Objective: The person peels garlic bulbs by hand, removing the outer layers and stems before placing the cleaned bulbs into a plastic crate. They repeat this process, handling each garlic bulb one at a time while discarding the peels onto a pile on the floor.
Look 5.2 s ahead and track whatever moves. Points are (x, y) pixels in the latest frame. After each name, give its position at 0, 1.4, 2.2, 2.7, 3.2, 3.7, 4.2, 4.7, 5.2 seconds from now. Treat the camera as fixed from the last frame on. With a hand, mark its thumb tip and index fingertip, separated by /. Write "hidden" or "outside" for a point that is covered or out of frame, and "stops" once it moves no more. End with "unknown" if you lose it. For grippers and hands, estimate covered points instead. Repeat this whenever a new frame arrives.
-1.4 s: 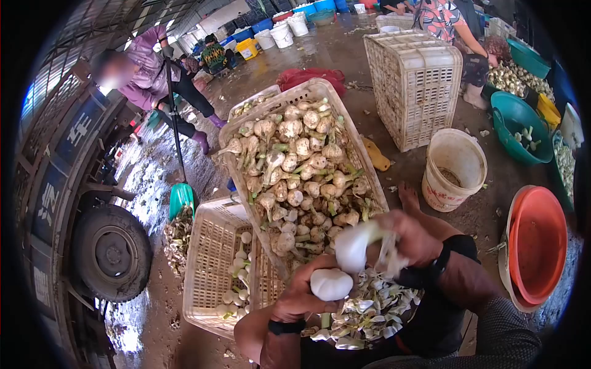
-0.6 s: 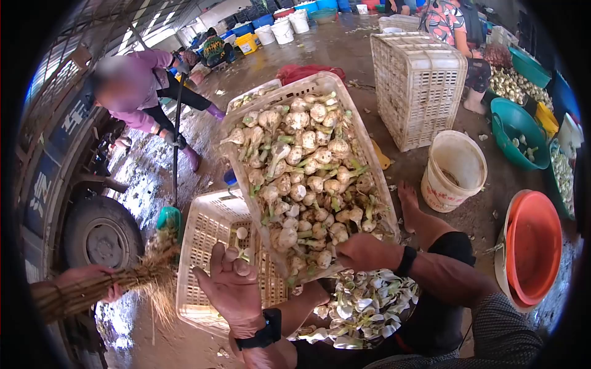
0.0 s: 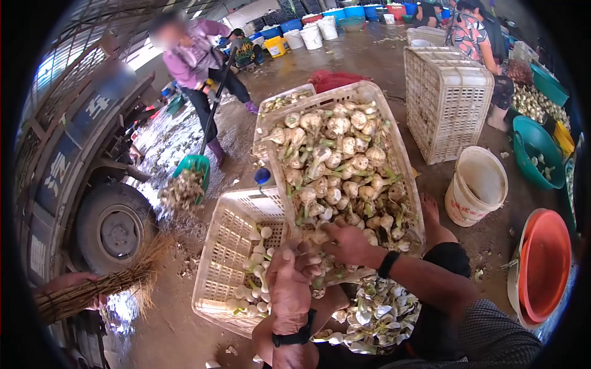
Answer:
garlic bulb with green stem: (319, 237) (364, 253) (339, 259) (362, 256) (368, 252) (380, 256) (387, 269) (377, 253) (381, 249)
left hand: (284, 253)/(295, 241) (367, 264)/(358, 246) (320, 263)/(329, 234) (346, 253)/(352, 234) (344, 248)/(359, 231) (381, 259)/(382, 247) (390, 283)/(387, 243) (384, 266)/(378, 234) (388, 263)/(372, 234)
right hand: (326, 247)/(325, 230) (380, 255)/(386, 254) (381, 290)/(382, 287) (390, 272)/(383, 265) (403, 266)/(397, 275) (399, 256)/(400, 255) (397, 258)/(401, 253) (395, 272)/(386, 281) (398, 264)/(393, 270)

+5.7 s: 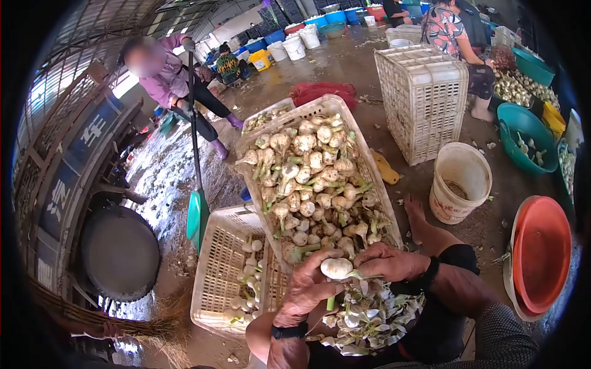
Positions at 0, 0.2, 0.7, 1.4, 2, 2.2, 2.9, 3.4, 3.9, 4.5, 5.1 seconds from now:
garlic bulb with green stem: (337, 268) (335, 272) (324, 283) (205, 272) hidden hidden hidden hidden hidden hidden hidden
large garlic bulb with long green stem: hidden hidden hidden hidden hidden hidden hidden (282, 245) (309, 264) (330, 257) (331, 257)
left hand: (342, 289)/(338, 252) (340, 293)/(338, 255) (329, 296)/(331, 263) (192, 285)/(210, 258) (210, 274)/(240, 255) (220, 273)/(252, 254) (250, 264)/(284, 247) (232, 263)/(249, 252) (288, 260)/(300, 247) (330, 261)/(319, 245) (336, 266)/(320, 249)
right hand: (357, 271)/(358, 282) (357, 271)/(355, 285) (382, 228)/(375, 251) (366, 305)/(369, 299) (312, 262)/(313, 253) (311, 258)/(311, 250) (313, 267)/(318, 260) (315, 244)/(314, 246) (336, 249)/(336, 251) (350, 257)/(350, 251) (352, 257)/(358, 254)

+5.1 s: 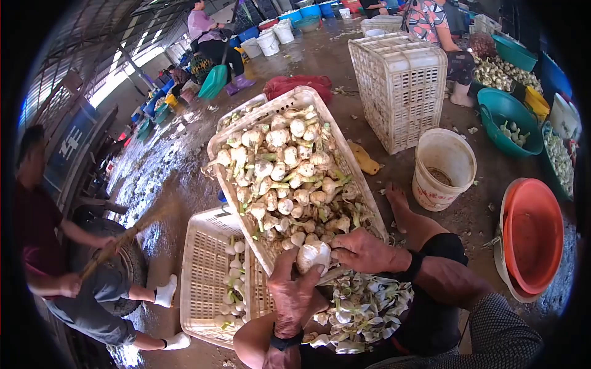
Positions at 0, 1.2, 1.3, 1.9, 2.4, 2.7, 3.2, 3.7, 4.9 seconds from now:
large garlic bulb with long green stem: (313, 257) (272, 281) (276, 280) (291, 270) (314, 270) (314, 269) (323, 278) (308, 288) (317, 262)
left hand: (319, 267)/(300, 250) (248, 288)/(261, 258) (247, 282)/(273, 256) (261, 270)/(294, 254) (320, 283)/(320, 263) (320, 281)/(320, 262) (323, 292)/(319, 254) (308, 315)/(319, 266) (321, 274)/(308, 248)
right hand: (335, 256)/(341, 252) (340, 274)/(339, 274) (335, 274)/(338, 276) (343, 275)/(347, 281) (342, 263)/(347, 256) (341, 248)/(346, 240) (344, 226)/(353, 221) (343, 237)/(350, 231) (338, 278)/(340, 273)

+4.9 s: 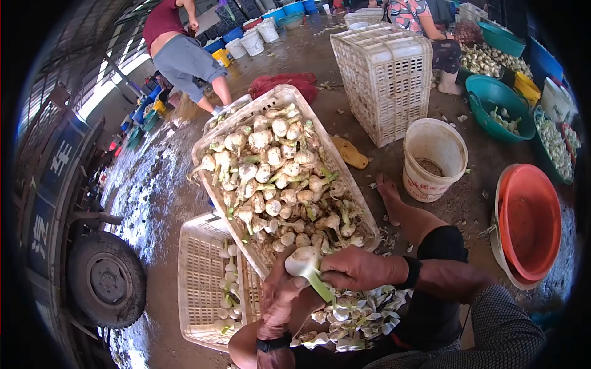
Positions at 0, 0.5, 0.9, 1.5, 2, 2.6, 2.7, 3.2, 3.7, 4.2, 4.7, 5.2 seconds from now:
large garlic bulb with long green stem: (304, 264) (306, 276) (304, 292) (307, 273) (312, 273) (310, 271) (313, 275) (181, 285) hidden hidden hidden hidden
left hand: (308, 277)/(295, 250) (316, 296)/(305, 256) (318, 308)/(303, 272) (308, 291)/(297, 259) (313, 287)/(303, 260) (313, 285)/(299, 257) (317, 291)/(304, 259) (172, 302)/(182, 274) (189, 300)/(210, 280) (286, 296)/(268, 274) (285, 291)/(271, 268) (293, 292)/(279, 270)
right hand: (325, 280)/(328, 274) (335, 295)/(335, 293) (337, 232)/(334, 245) (324, 270)/(326, 263) (326, 274)/(332, 266) (324, 263)/(330, 255) (328, 249)/(335, 243) (351, 294)/(350, 291) (317, 276)/(316, 270) (291, 277)/(289, 266) (297, 259)/(302, 275) (303, 278)/(307, 275)

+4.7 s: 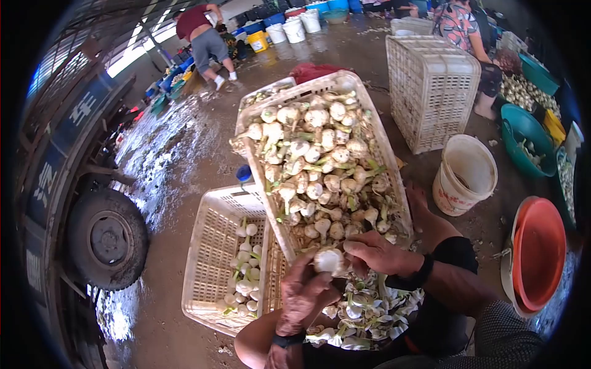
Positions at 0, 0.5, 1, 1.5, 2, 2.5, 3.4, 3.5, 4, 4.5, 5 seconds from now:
garlic bulb with long green stem: (328, 261) (334, 262) (335, 263) (312, 268) (316, 266) (324, 265) (332, 274) (326, 272) (331, 268) stops
left hand: (331, 277)/(319, 250) (340, 278)/(328, 253) (343, 280)/(330, 257) (294, 278)/(305, 252) (297, 274)/(308, 251) (318, 273)/(327, 250) (335, 291)/(336, 255) (334, 289)/(332, 255) (341, 285)/(330, 254) (342, 281)/(333, 253) (327, 281)/(321, 249)
right hand: (348, 244)/(348, 262) (350, 265)/(351, 263) (348, 265)/(347, 264) (363, 302)/(368, 297) (353, 277)/(353, 272) (363, 273)/(360, 283) (363, 275)/(370, 267) (360, 279)/(362, 273) (358, 283)/(348, 291) (360, 260)/(363, 255) (366, 243)/(369, 239)

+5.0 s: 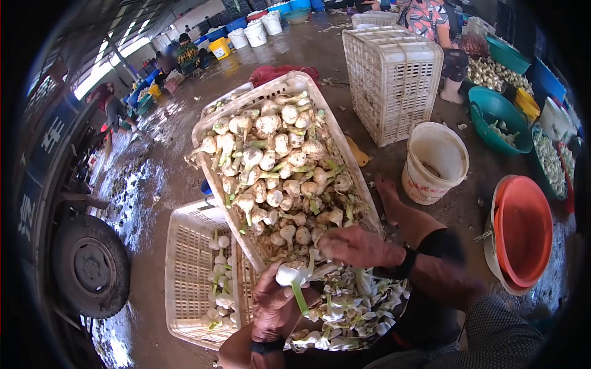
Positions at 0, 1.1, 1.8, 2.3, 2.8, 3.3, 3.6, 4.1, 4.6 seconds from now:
garlic bulb with long green stem: (293, 275) (290, 291) hidden hidden hidden hidden hidden hidden hidden
small garlic bulb with short green stem: hidden hidden hidden (301, 278) (307, 277) (309, 279) (285, 281) (290, 284) (296, 281)
left hand: (290, 292)/(280, 260) (297, 307)/(297, 269) (201, 294)/(228, 268) (301, 291)/(295, 267) (321, 289)/(303, 269) (323, 291)/(303, 272) (294, 298)/(276, 266) (281, 302)/(282, 264) (287, 292)/(298, 264)
right hand: (326, 250)/(331, 245) (331, 243)/(328, 252) (333, 254)/(340, 250) (316, 286)/(319, 285) (322, 279)/(324, 275) (323, 276)/(329, 274) (340, 299)/(344, 294) (321, 282)/(321, 281) (327, 281)/(330, 288)

